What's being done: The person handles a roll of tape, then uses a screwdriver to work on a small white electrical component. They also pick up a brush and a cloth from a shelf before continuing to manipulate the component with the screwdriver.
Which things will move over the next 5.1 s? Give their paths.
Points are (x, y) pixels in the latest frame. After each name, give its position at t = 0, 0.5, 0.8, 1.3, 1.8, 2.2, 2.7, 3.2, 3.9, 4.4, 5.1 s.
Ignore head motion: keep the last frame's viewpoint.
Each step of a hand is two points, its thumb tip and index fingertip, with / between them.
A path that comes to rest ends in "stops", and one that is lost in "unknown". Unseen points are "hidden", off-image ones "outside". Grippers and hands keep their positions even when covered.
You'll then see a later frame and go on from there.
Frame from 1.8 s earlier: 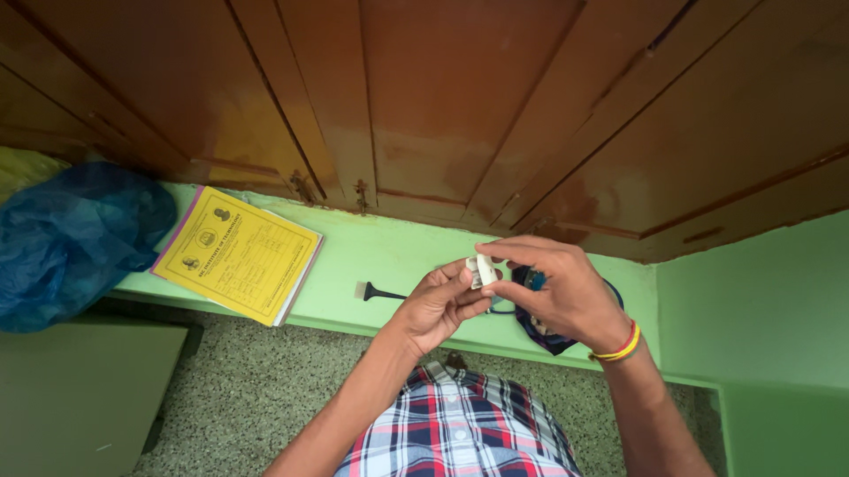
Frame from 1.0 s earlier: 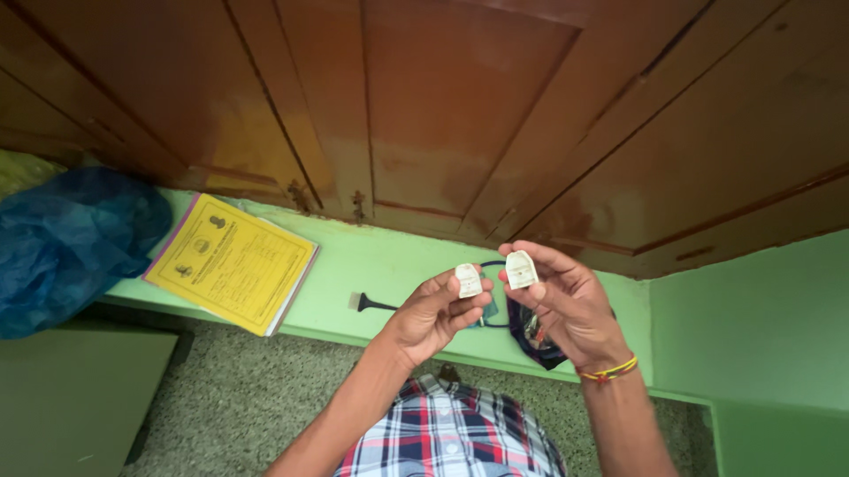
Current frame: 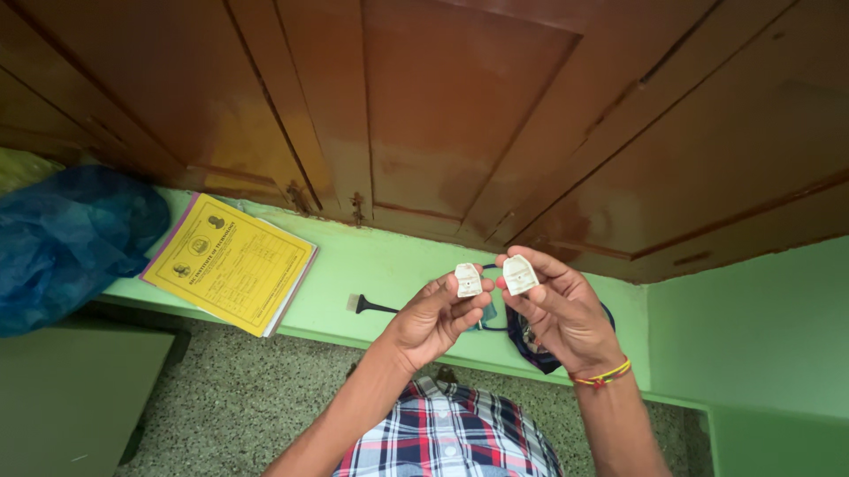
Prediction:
white plug socket base half: (468, 280) (477, 282) (484, 283) (484, 276) (486, 276) (489, 281) (495, 274) (497, 273) (500, 274) (520, 273) (518, 272)
white plug socket cover half: (519, 274) (524, 267) (515, 266) (501, 269) (498, 272) (494, 278) (508, 268) (501, 266) (504, 272) (523, 269) (520, 268)
left hand: (450, 276)/(477, 272) (458, 278)/(485, 273) (466, 281)/(491, 274) (470, 276)/(490, 270) (477, 276)/(496, 269) (480, 280)/(499, 276) (484, 270)/(504, 266) (485, 264)/(504, 265) (496, 273)/(509, 264) (510, 283)/(508, 262) (523, 285)/(509, 250)
right hand: (532, 287)/(516, 251) (533, 284)/(522, 244) (521, 289)/(510, 248) (503, 290)/(517, 268) (504, 295)/(513, 273) (509, 300)/(507, 277) (523, 286)/(517, 270) (517, 284)/(509, 270) (505, 296)/(514, 272) (531, 284)/(532, 262) (531, 286)/(533, 262)

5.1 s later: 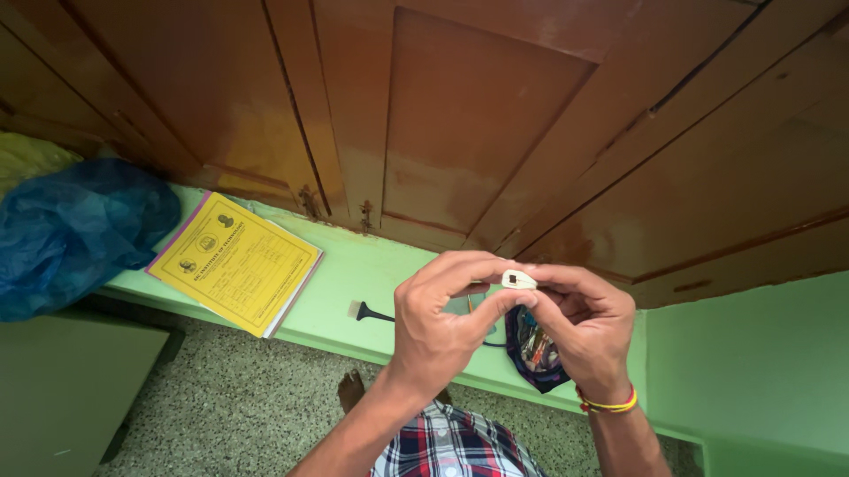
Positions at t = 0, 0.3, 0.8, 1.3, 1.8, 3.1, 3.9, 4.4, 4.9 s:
white plug socket base half: (517, 281) (511, 277) (505, 270) (500, 269) (472, 271) (385, 295) (406, 292) (411, 293) (415, 296)
white plug socket cover half: (520, 277) (514, 274) (508, 270) (501, 269) (475, 271) (385, 295) (407, 292) (412, 293) (415, 296)
left hand: (523, 294)/(510, 259) (506, 276)/(506, 258) (492, 265)/(500, 257) (488, 273)/(496, 265) (461, 269)/(477, 272) (386, 298)/(391, 298) (402, 297)/(413, 293) (406, 299)/(415, 295) (411, 302)/(416, 295)
right hand: (530, 295)/(532, 271) (524, 285)/(521, 264) (519, 279)/(505, 271) (513, 280)/(509, 267) (490, 276)/(483, 270) (430, 308)/(433, 307) (420, 297)/(422, 286) (422, 301)/(424, 289) (426, 301)/(432, 288)

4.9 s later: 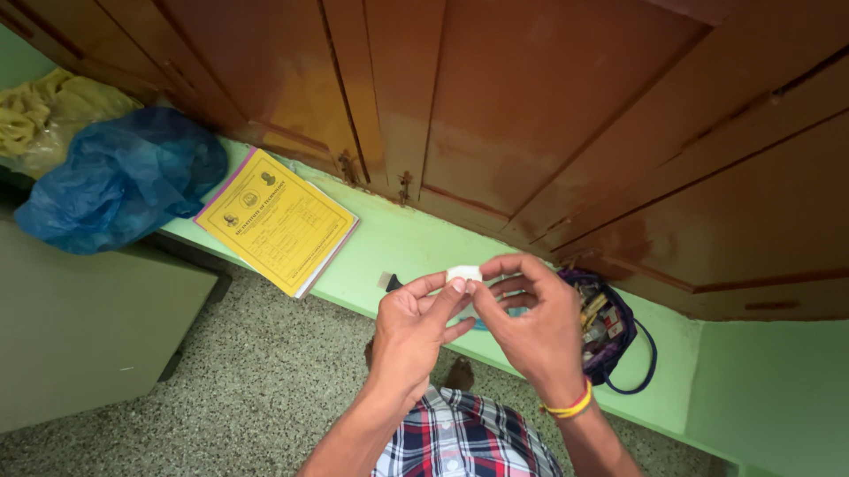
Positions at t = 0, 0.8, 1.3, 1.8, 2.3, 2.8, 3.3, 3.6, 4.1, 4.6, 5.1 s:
white plug socket base half: (464, 276) (457, 284) (452, 284) (451, 279) (457, 281) (465, 374) (468, 423) (476, 415) (451, 415) (445, 405) (445, 395)
white plug socket cover half: (464, 276) (458, 284) (453, 284) (453, 280) (458, 284) (473, 370) (479, 420) (487, 412) (463, 414) (457, 404) (457, 394)
green and orange screwdriver: (529, 327) (529, 327) (522, 289) (591, 331) hidden (586, 361) (581, 382) (581, 385) (546, 401) (548, 403) (563, 411)
left hand: (459, 283)/(465, 275) (449, 286)/(459, 285) (445, 285)/(455, 283) (446, 285)/(455, 280) (457, 296)/(460, 274) (463, 365)/(470, 336) (460, 400)/(477, 372) (461, 400)/(488, 365) (440, 405)/(474, 377) (429, 399)/(470, 374) (433, 389)/(471, 367)
right hand: (476, 285)/(485, 271) (507, 267)/(506, 265) (507, 291)/(517, 283) (466, 290)/(466, 280) (469, 301)/(471, 289) (589, 339)/(585, 314) (606, 391)/(624, 369) (617, 406)/(617, 376) (615, 470)/(586, 428) (609, 412)/(577, 389) (580, 417)/(569, 365)

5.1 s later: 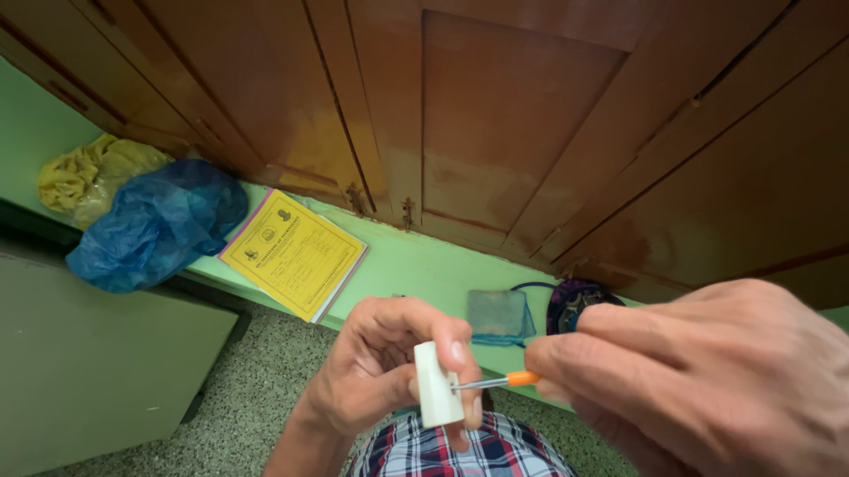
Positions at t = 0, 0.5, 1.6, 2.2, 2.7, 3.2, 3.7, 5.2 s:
white plug socket base half: (432, 384) (427, 371) (432, 358) (442, 351) (420, 364) (423, 367) (419, 370) (460, 370)
white plug socket cover half: (443, 383) (438, 371) (441, 358) (452, 349) (430, 364) (434, 368) (429, 371) (466, 370)
green and orange screwdriver: (525, 379) (518, 363) (515, 370) (536, 348) (519, 355) (520, 367) (510, 371) (535, 348)
left hand: (420, 379)/(455, 359) (413, 366)/(453, 346) (417, 357)/(455, 339) (424, 349)/(465, 329) (405, 355)/(446, 341) (406, 358)/(446, 346) (403, 361)/(443, 349) (445, 373)/(479, 344)
right hand: (558, 400)/(545, 353) (559, 396)/(543, 350) (571, 387)/(549, 347) (546, 371)/(553, 348) (528, 371)/(539, 341) (522, 368)/(538, 343) (525, 397)/(519, 350) (546, 349)/(559, 400)

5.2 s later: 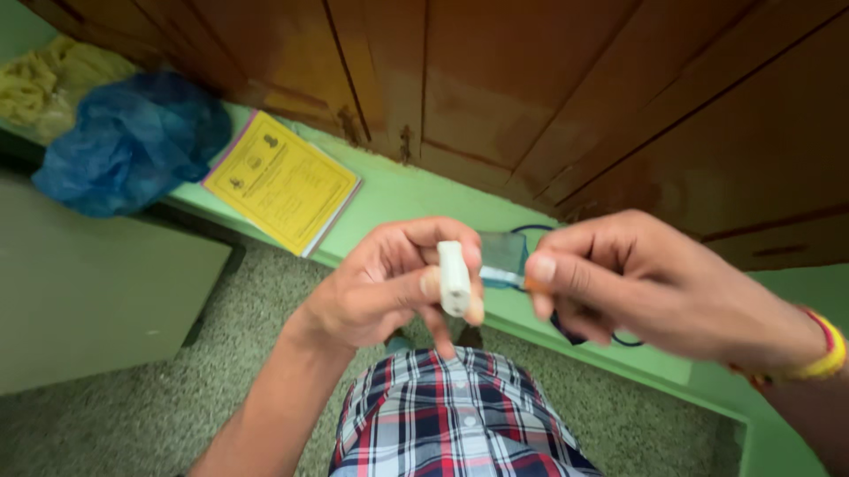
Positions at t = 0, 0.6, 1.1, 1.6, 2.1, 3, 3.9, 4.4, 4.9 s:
white plug socket base half: (451, 278) (278, 380) (250, 440) (207, 474) outside outside outside outside (338, 411)
white plug socket cover half: (458, 278) (281, 379) (253, 438) (209, 473) outside outside outside outside (338, 411)
green and orange screwdriver: (531, 282) (496, 246) (507, 244) (561, 220) (561, 220) (561, 220) (561, 220) (561, 220) hidden
left hand: (435, 277)/(472, 257) (260, 393)/(291, 364) (231, 456)/(260, 419) outside/(220, 455) outside outside outside outside (339, 417)/(334, 404)
right hand: (540, 265)/(550, 317) (495, 246)/(499, 244) (508, 257)/(525, 241) (539, 411)/(555, 399) outside outside outside outside (486, 426)/(494, 408)

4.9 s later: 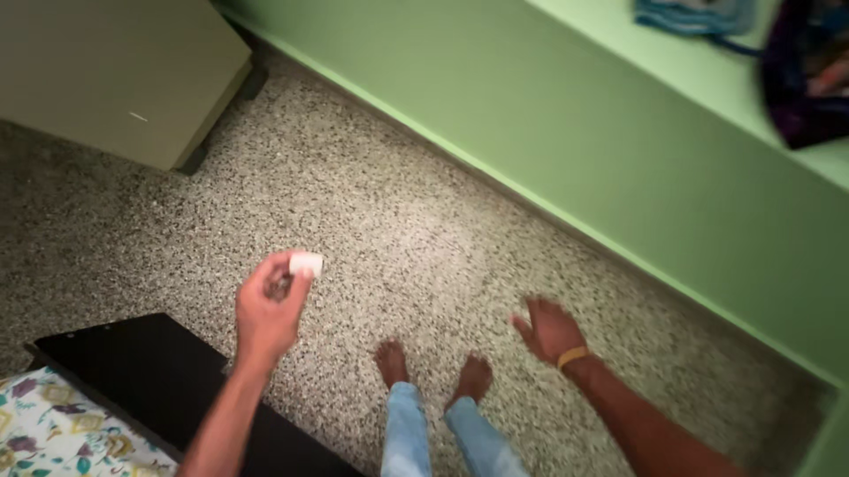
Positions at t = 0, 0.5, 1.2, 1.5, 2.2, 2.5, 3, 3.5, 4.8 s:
white plug socket base half: (305, 265) (321, 240) (352, 238) (351, 239) (346, 225) (356, 227) (361, 233) (367, 233) (383, 235)
white plug socket cover half: (305, 265) (321, 240) (352, 238) (351, 239) (346, 225) (356, 227) (361, 233) (367, 233) (383, 235)
left hand: (306, 273)/(301, 254) (324, 244)/(321, 230) (352, 240)/(351, 231) (351, 240)/(353, 233) (347, 228)/(350, 223) (356, 230)/(360, 226) (362, 237)/(365, 232) (366, 238)/(369, 232) (380, 236)/(382, 233)
right hand: (514, 320)/(527, 301) (446, 213)/(458, 191) (423, 341)/(414, 323) (382, 354)/(370, 330) (407, 248)/(420, 221) (446, 248)/(454, 221) (497, 271)/(500, 241) (417, 331)/(415, 298) (560, 289)/(588, 289)

